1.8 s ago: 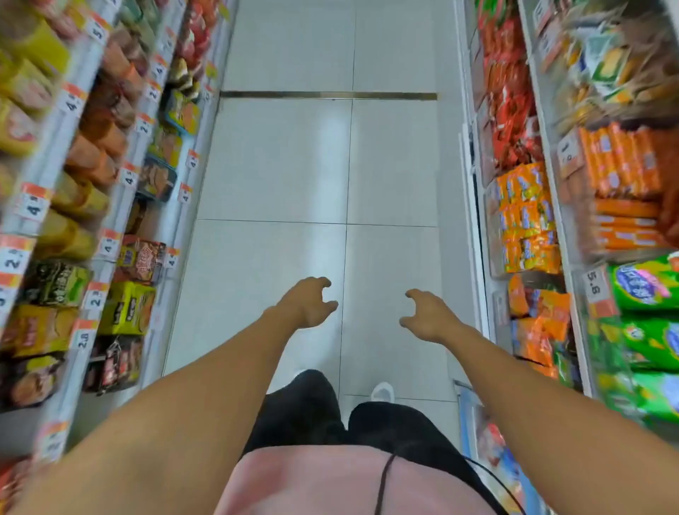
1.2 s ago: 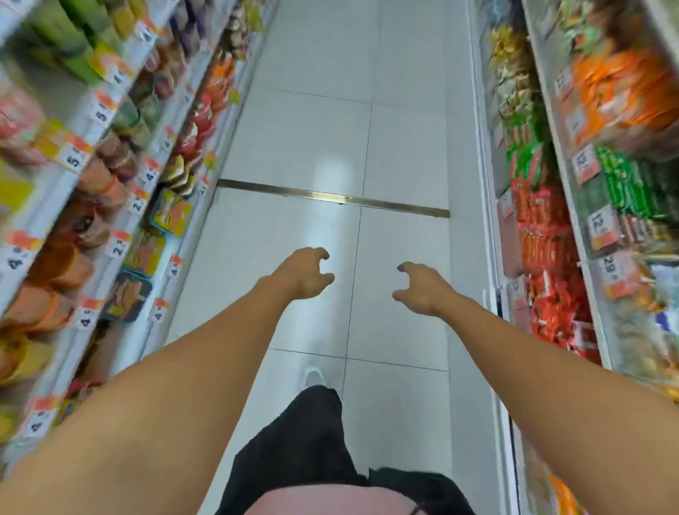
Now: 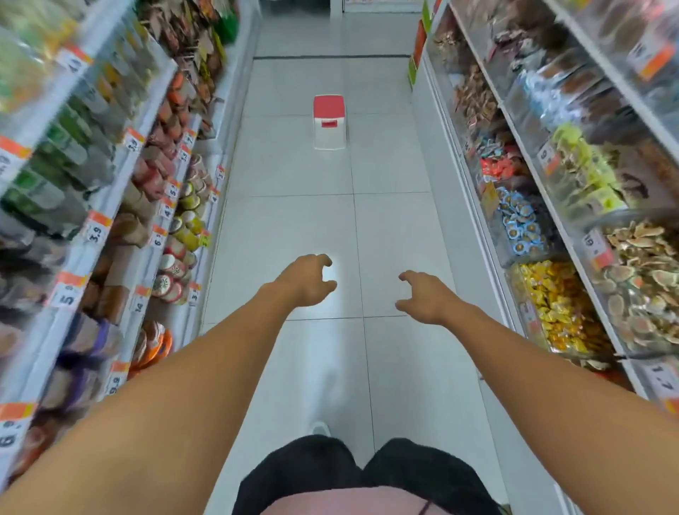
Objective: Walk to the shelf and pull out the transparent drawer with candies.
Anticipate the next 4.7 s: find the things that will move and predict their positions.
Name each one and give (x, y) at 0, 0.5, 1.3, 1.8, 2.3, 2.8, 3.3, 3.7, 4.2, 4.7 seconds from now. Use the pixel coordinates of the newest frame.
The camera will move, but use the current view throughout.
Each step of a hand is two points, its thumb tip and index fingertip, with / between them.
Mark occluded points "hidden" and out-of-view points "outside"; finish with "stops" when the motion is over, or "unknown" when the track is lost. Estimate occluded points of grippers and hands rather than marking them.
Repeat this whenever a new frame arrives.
left hand: (334, 282)/(328, 263) (388, 114)/(382, 110) (391, 3)/(389, 5) outside (438, 6)/(441, 10) (435, 49)/(438, 49) (437, 51)/(438, 52) (437, 49)/(436, 48) (424, 51)/(423, 46) (437, 64)/(441, 61)
right hand: (398, 304)/(403, 275) (422, 139)/(425, 132) (415, 24)/(418, 27) (434, 16)/(437, 23) (439, 20)/(441, 25) (439, 50)/(442, 52) (437, 57)/(436, 58) (438, 50)/(436, 54) (425, 45)/(423, 48) (444, 70)/(444, 74)

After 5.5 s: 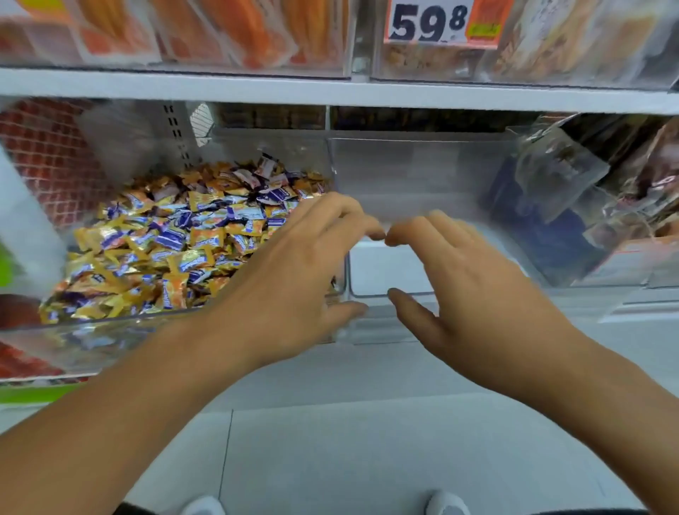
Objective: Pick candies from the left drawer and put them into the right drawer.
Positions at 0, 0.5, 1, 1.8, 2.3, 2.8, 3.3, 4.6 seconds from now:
clear drawer full of mixed candies: (186, 250) (201, 253) (200, 271) stops
small handful of gold-wrapped candies: hidden hidden hidden (250, 239) hidden hidden hidden (444, 238)
left hand: (369, 313)/(380, 242) (171, 325)/(173, 314) (152, 302)/(126, 266) (105, 244)/(142, 232) (135, 304)/(101, 294) (70, 258)/(95, 265) (143, 307)/(121, 286) (421, 206)/(427, 168)
right hand: (390, 294)/(384, 248) (251, 306)/(278, 305) (169, 294)/(180, 241) (228, 233)/(218, 222) (177, 317)/(223, 290) (222, 291)/(224, 279) (226, 294)/(256, 287) (511, 145)/(456, 186)

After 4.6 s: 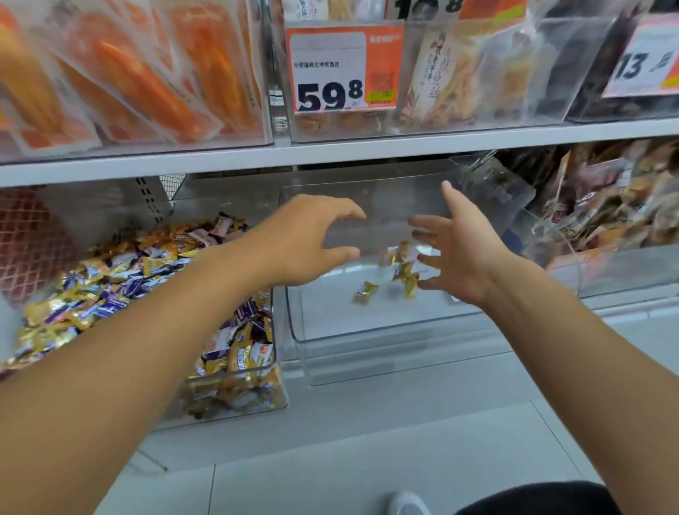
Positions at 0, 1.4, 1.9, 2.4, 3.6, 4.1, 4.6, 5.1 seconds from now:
small handful of gold-wrapped candies: (399, 271) (350, 280) stops
handful of orange-gold wrapped candies: hidden hidden (152, 292) hidden hidden (164, 299) (180, 301) hidden
few orange-gold wrapped candies: hidden hidden (71, 281) hidden hidden hidden hidden (39, 277)
left hand: (360, 249)/(365, 212) (128, 311)/(129, 316) (63, 287)/(41, 291) (64, 322)/(65, 312) (127, 376)/(114, 362) (83, 315)/(97, 305) (148, 328)/(140, 321) (56, 285)/(46, 298)
right hand: (439, 185)/(402, 222) (165, 339)/(147, 308) (148, 273)/(159, 289) (71, 362)/(131, 327) (142, 354)/(165, 337) (161, 283)/(171, 299) (133, 275)/(168, 284) (169, 313)/(168, 304)

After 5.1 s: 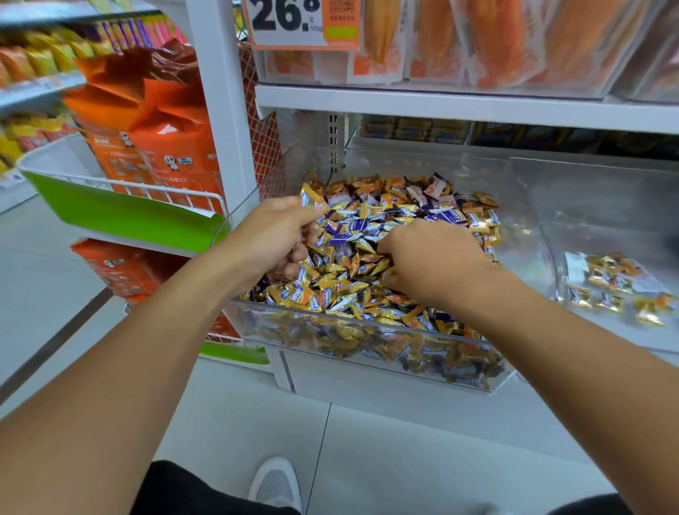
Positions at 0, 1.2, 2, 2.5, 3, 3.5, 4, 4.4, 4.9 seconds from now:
handful of orange-gold wrapped candies: hidden hidden hidden (480, 198) outside (623, 250) stops
few orange-gold wrapped candies: (312, 199) (329, 232) (315, 216) (348, 192) (624, 215) hidden hidden hidden hidden
left hand: (320, 209)/(313, 219) (357, 237)/(344, 248) (341, 222)/(334, 226) (372, 195)/(388, 194) (636, 235)/(641, 228) (537, 203)/(539, 202) (404, 311)/(403, 282) (382, 260)/(378, 252) (404, 284)/(392, 254)
right hand: (391, 261)/(389, 252) (415, 243)/(439, 258) (396, 276)/(372, 236) (451, 193)/(461, 220) outside/(674, 262) (624, 213)/(615, 208) (451, 277)/(436, 262) (461, 217)/(454, 233) (431, 239)/(445, 243)

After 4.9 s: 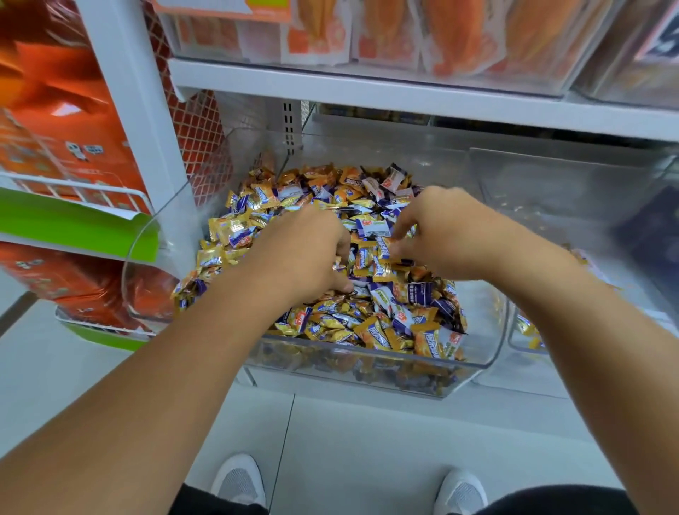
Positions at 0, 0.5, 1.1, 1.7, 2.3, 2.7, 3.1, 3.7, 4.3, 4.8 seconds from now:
bunch of yellow-gold wrapped candies: hidden hidden hidden (294, 211) (306, 214) (314, 216) (286, 219) (288, 237) (304, 217) (316, 254)
bunch of orange wrapped candies: hidden hidden hidden (413, 222) hidden hidden hidden (411, 252) (401, 290) hidden
left hand: (359, 289)/(347, 255) (343, 288)/(343, 276) (345, 266)/(341, 266) (295, 197)/(321, 204) (356, 245)/(360, 219) (343, 213)/(340, 232) (327, 222)/(293, 236) (326, 256)/(303, 253) (324, 231)/(309, 248) (365, 263)/(355, 268)
right hand: (386, 242)/(401, 244) (390, 248)/(416, 254) (372, 256)/(383, 252) (391, 168)/(403, 209) (376, 232)/(412, 242) (379, 220)/(399, 235) (348, 280)/(357, 292) (379, 234)/(389, 252) (371, 323)/(390, 321) (428, 320)/(428, 315)

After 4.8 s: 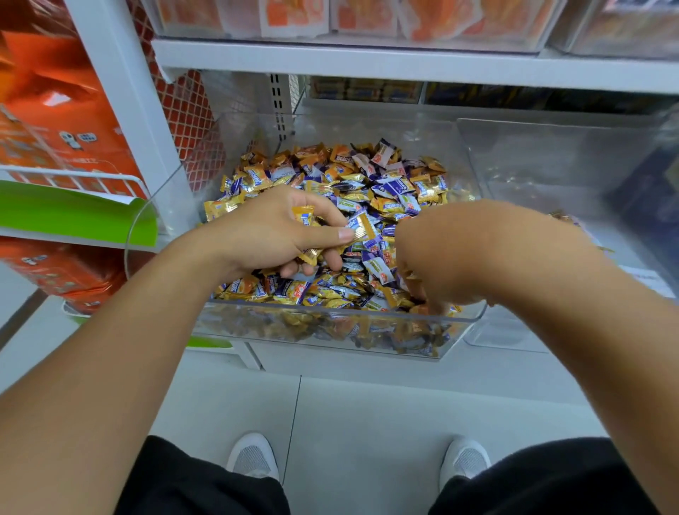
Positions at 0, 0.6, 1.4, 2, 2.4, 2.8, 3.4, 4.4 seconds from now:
bunch of yellow-gold wrapped candies: (310, 228) (333, 223) (512, 187) (528, 242) hidden hidden hidden hidden
left hand: (355, 232)/(347, 238) (380, 235)/(360, 241) (554, 184)/(537, 204) (588, 149)/(575, 170) (392, 229)/(386, 227) (346, 313)/(346, 276) (323, 246)/(335, 240) (328, 252)/(325, 267)
right hand: (420, 284)/(419, 279) (438, 255)/(445, 265) (566, 221)/(566, 228) outside/(583, 206) (527, 169)/(515, 186) (382, 297)/(389, 265) (413, 251)/(385, 240) (396, 254)/(403, 255)

